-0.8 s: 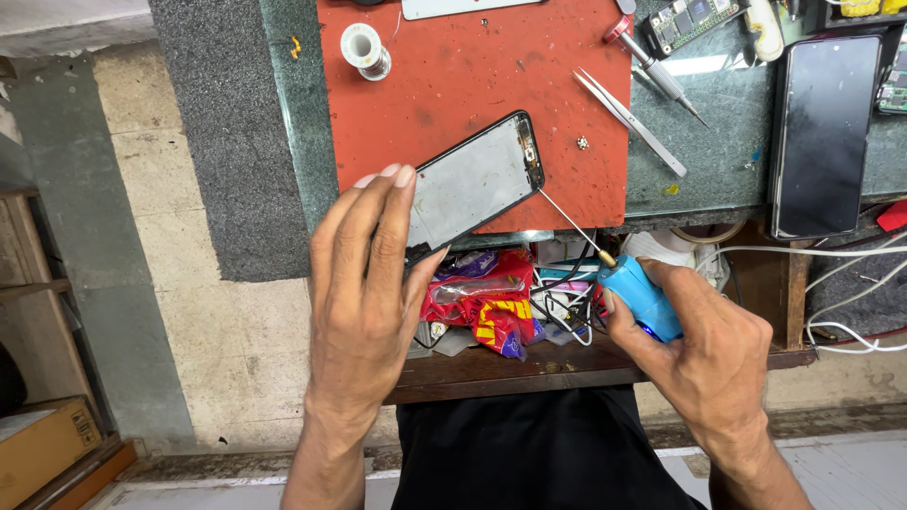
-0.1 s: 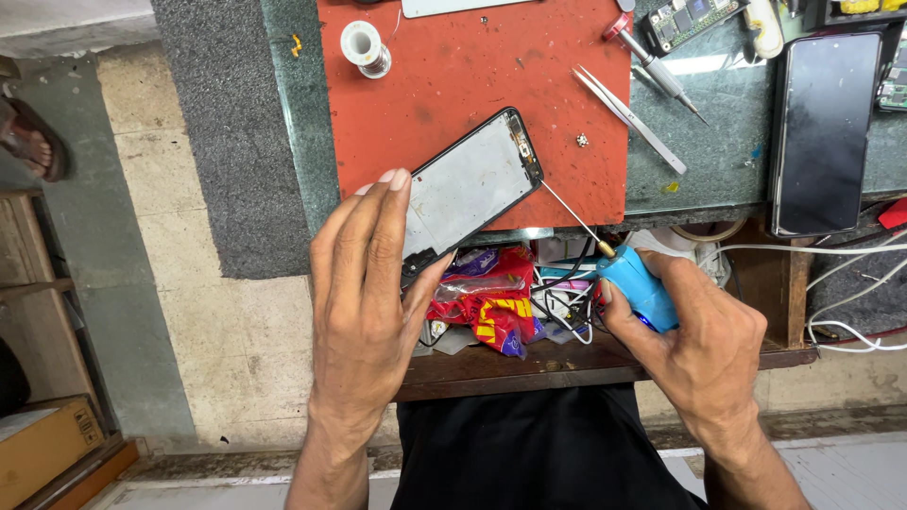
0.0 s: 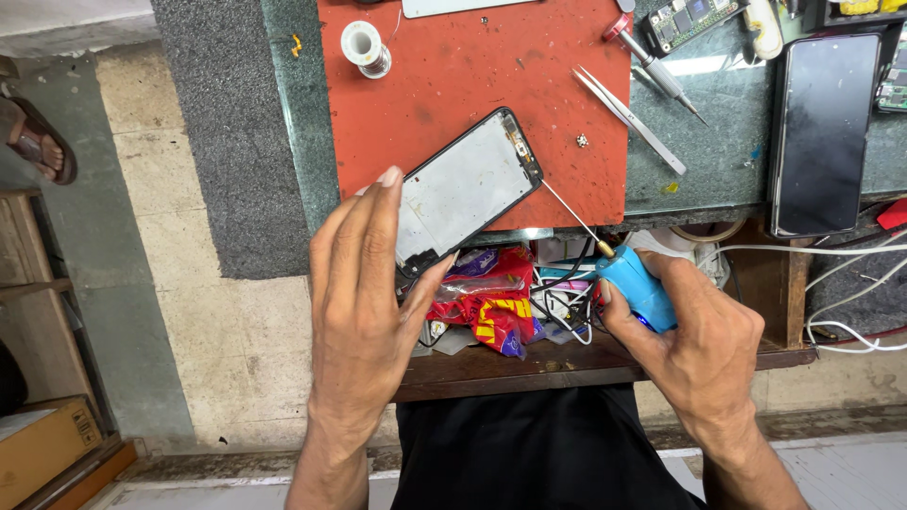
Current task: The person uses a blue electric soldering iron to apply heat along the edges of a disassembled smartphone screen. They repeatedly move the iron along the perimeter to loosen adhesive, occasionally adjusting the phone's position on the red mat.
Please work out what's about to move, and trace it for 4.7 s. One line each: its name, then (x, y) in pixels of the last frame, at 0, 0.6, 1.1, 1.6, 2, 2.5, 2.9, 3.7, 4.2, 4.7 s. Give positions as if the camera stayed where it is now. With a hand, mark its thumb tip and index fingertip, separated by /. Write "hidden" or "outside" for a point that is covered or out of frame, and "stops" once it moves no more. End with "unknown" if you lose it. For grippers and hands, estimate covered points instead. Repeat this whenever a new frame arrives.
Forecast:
blue electric soldering iron: (636, 289) (633, 293) (613, 307) (608, 313) (616, 308) (611, 314) (621, 305) (606, 315) (583, 328) (586, 322)
left hand: (448, 269)/(393, 180) (452, 269)/(397, 186) (447, 264)/(404, 190) (449, 263)/(403, 195) (449, 264)/(404, 195) (451, 259)/(428, 211) (455, 262)/(426, 211) (455, 261)/(421, 209) stops
right hand: (603, 286)/(644, 259) (600, 291)/(639, 264) (585, 308)/(618, 277) (582, 313)/(617, 282) (587, 311)/(623, 280) (584, 313)/(622, 281) (589, 305)/(629, 279) (577, 317)/(615, 285) (558, 334)/(587, 303) (561, 326)/(592, 292)

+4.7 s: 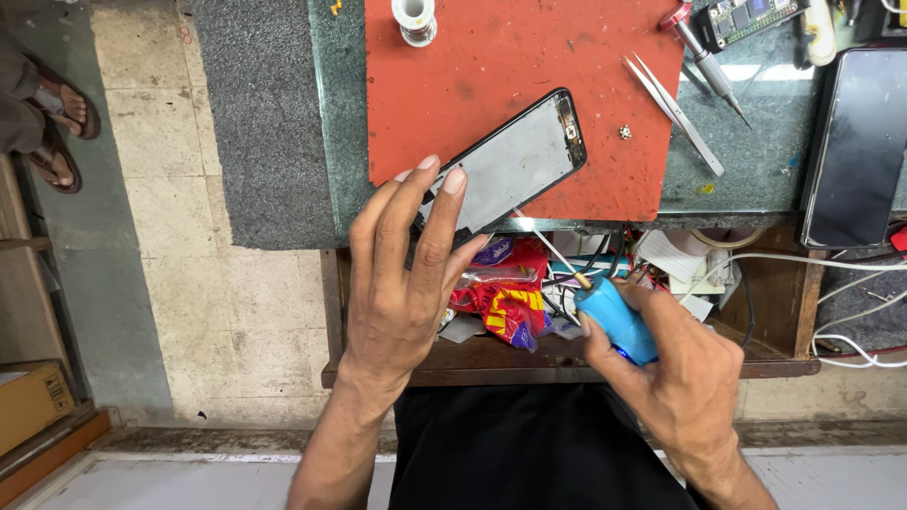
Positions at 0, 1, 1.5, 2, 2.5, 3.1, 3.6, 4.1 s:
blue electric soldering iron: (615, 320) (574, 347) (564, 363) (771, 212) (792, 108) (796, 120) (816, 147) (816, 147)
left hand: (482, 242)/(462, 185) (448, 273)/(447, 265) (317, 259)/(322, 264) (273, 274)/(299, 284) (363, 262)/(338, 262) (550, 497)/(564, 423) outside (436, 269)/(428, 257)
right hand: (588, 322)/(623, 290) (548, 351)/(580, 316) (545, 367)/(572, 329) (738, 200)/(797, 188) (763, 98)/(830, 95) (753, 132)/(848, 88) outside outside

